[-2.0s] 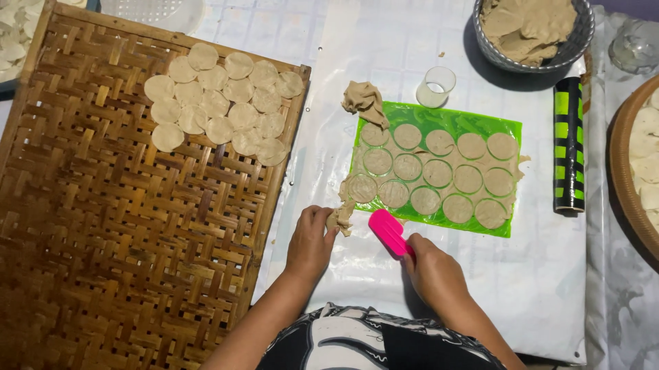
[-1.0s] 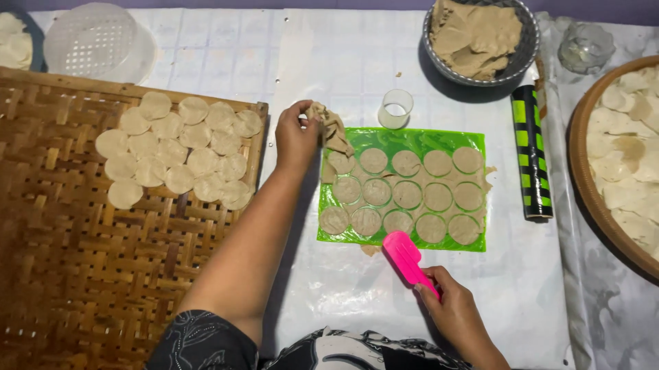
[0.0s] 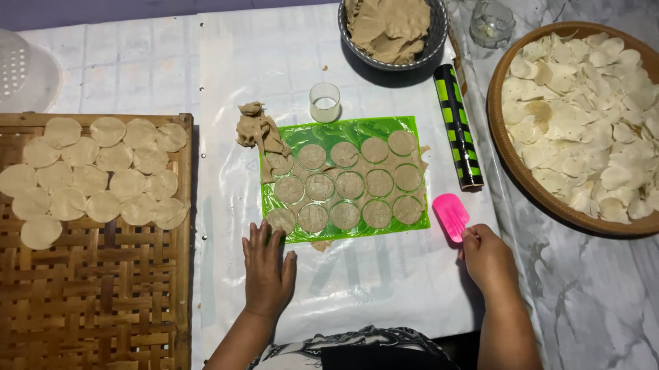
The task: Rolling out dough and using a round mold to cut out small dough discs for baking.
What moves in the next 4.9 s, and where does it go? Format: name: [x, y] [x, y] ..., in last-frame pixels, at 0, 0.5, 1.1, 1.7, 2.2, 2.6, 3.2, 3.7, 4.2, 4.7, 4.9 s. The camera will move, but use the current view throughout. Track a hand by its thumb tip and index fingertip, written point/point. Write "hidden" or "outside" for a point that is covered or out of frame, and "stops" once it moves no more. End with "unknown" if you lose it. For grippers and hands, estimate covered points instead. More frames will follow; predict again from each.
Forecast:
pink spatula: [455, 223] [445, 223] [446, 211] [443, 194] [451, 219] stops
ragged strip of dough trimmings: [391, 162] [391, 162] [391, 162] [391, 162] [411, 162] [380, 170] [328, 169] [334, 174] [298, 158] [257, 88] [267, 93]
left hand: [293, 254]/[280, 229] [298, 254]/[283, 230] [298, 255]/[284, 231] [298, 253]/[285, 231] [297, 253]/[284, 232] [295, 253]/[282, 232] [293, 254]/[281, 232] [290, 253]/[280, 232] [289, 253]/[278, 231] [286, 252]/[277, 229] [278, 247]/[269, 226]
right hand: [467, 232]/[467, 235] [456, 229]/[455, 236] [451, 215]/[445, 214] [441, 194]/[441, 186] [414, 164]/[421, 160] [378, 170]/[389, 155] [322, 177]/[328, 173] [336, 175]/[346, 171] [289, 166]/[300, 159] [237, 107]/[246, 92] [287, 149]/[294, 145]

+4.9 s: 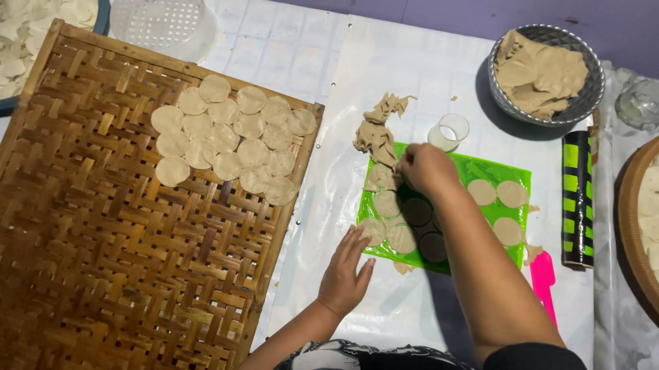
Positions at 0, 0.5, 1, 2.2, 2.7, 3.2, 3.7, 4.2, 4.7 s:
pink spatula: [545, 288] [545, 288] [545, 288] [507, 280] [406, 151] [415, 190] [399, 259] [405, 261] [411, 197]
small dough scrap: [532, 252] [532, 252] [532, 252] [489, 245] [382, 124] hidden hidden hidden hidden
left hand: [372, 260]/[369, 237] [372, 197]/[368, 177] [374, 156]/[369, 151] [430, 261]/[414, 224] [381, 264]/[377, 269] [363, 262]/[369, 259] [393, 272]/[395, 276] [400, 272]/[406, 281] [361, 247]/[361, 232]
right hand: [400, 167]/[407, 165] [397, 166]/[403, 164] [409, 143]/[409, 129] [508, 307]/[513, 298] [414, 174]/[420, 163] [421, 211]/[417, 210] [412, 272]/[409, 288] [415, 271]/[407, 289] [418, 218]/[410, 213]

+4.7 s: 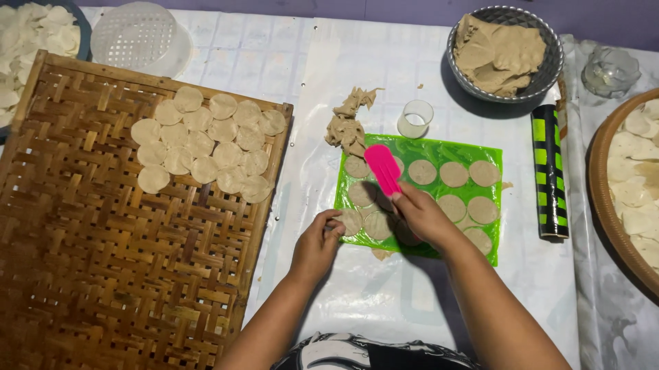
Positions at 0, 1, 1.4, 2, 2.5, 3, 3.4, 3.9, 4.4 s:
pink spatula: [387, 177] [503, 201] [515, 208] [510, 201] [488, 191] [372, 250] [352, 250] [371, 247] [366, 253]
round dough disc: [484, 173] [484, 173] [484, 173] [484, 173] [461, 168] [347, 233] [235, 213] [139, 166] [140, 167]
left hand: [340, 228]/[340, 215] [332, 232]/[329, 239] [334, 233]/[332, 240] [336, 235]/[333, 242] [321, 218]/[334, 234] [342, 229]/[341, 225] [238, 216]/[236, 212] [134, 169]/[130, 168] [132, 167]/[127, 157]
right hand: [394, 196]/[387, 192] [505, 222]/[504, 206] [517, 221]/[517, 212] [508, 213]/[508, 205] [492, 206]/[494, 189] [392, 261]/[377, 244] [380, 260]/[368, 244] [404, 266]/[391, 245] [398, 271]/[388, 250]

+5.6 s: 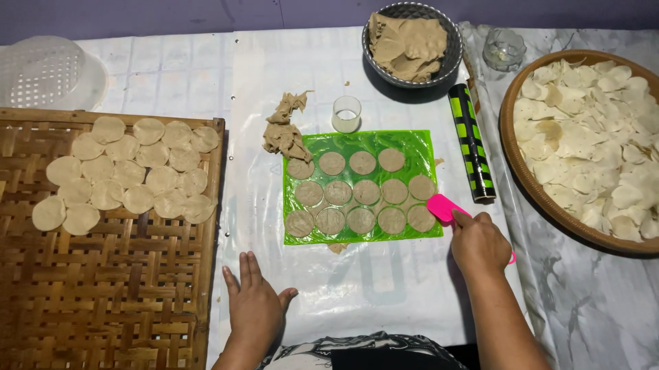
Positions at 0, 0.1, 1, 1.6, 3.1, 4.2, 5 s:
pink spatula: [449, 212] [451, 208] [372, 228] [337, 241] [352, 240] [410, 175] [327, 219]
round dough disc: [421, 187] [421, 187] [342, 222] [265, 231] [26, 189] stops
round dough disc: [390, 159] [390, 159] [390, 159] [390, 159] [390, 159] [388, 162] [299, 215]
left hand: [296, 292]/[255, 286] [300, 297]/[264, 294] [310, 216]/[333, 218] [271, 231]/[260, 213] [80, 191]/[20, 171] [284, 259]/[272, 236] [310, 224]/[289, 214]
right hand: [453, 224]/[454, 215] [457, 221]/[456, 212] [392, 242]/[378, 225] [357, 253]/[347, 242] [371, 257]/[362, 237] [418, 185]/[415, 178] [347, 234]/[331, 221]

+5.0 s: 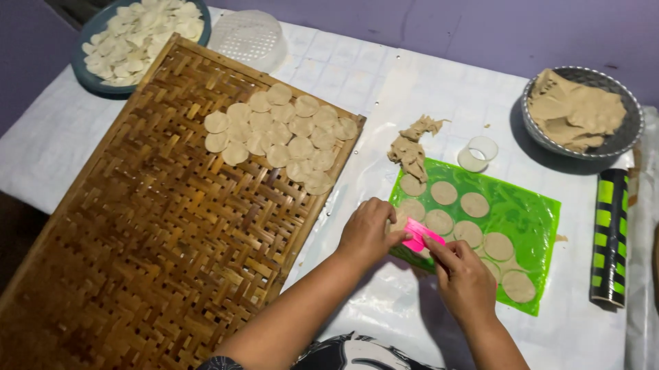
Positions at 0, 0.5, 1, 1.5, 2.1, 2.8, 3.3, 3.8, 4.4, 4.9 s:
pink spatula: [423, 238] [386, 240] [395, 248] [397, 249] [418, 251] [542, 314] [531, 312] [529, 309] [534, 302] [511, 290]
round dough disc: [401, 223] [340, 214] [204, 146] [192, 131] [187, 131] [182, 131] stops
round dough disc: [518, 286] [518, 286] [518, 286] [518, 286] [518, 286] [518, 286] [518, 286] [518, 286] [507, 275] [492, 269]
left hand: [406, 236]/[391, 218] [336, 211]/[336, 210] [199, 140]/[196, 139] [186, 123]/[180, 122] [197, 124]/[184, 113] [353, 247]/[357, 230] [356, 247]/[359, 231] [358, 248]/[360, 234] [360, 248]/[362, 234] [363, 242]/[368, 231]
right hand: [436, 261]/[426, 242] [402, 262]/[395, 245] [409, 270]/[405, 251] [413, 271]/[409, 252] [430, 279]/[428, 258] [554, 336]/[555, 324] [540, 333]/[538, 320] [538, 331]/[537, 320] [540, 322]/[538, 312] [520, 313]/[523, 295]

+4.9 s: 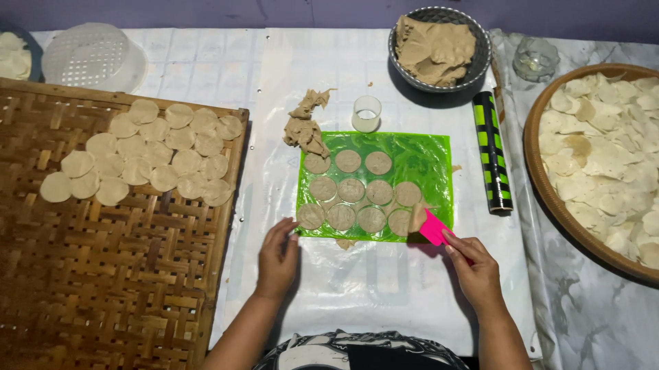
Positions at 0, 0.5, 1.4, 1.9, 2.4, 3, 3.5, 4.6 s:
pink spatula: [437, 230] [369, 241] hidden hidden [358, 254] [440, 236] [428, 224] [336, 144]
round dough disc: [417, 218] [341, 237] [39, 177] [30, 163] [31, 168] stops
thin dough scrap: [421, 206] [421, 206] [421, 206] [421, 206] [421, 206] [421, 206] [417, 207] [322, 130]
left hand: [296, 236]/[298, 224] [331, 229]/[336, 228] [52, 184]/[48, 181] [22, 158]/[21, 159] [33, 158]/outside [256, 240]/[246, 211] [281, 253]/[276, 229] [284, 253]/[279, 232]
right hand: [449, 247]/[447, 231] [390, 258]/[377, 241] unknown

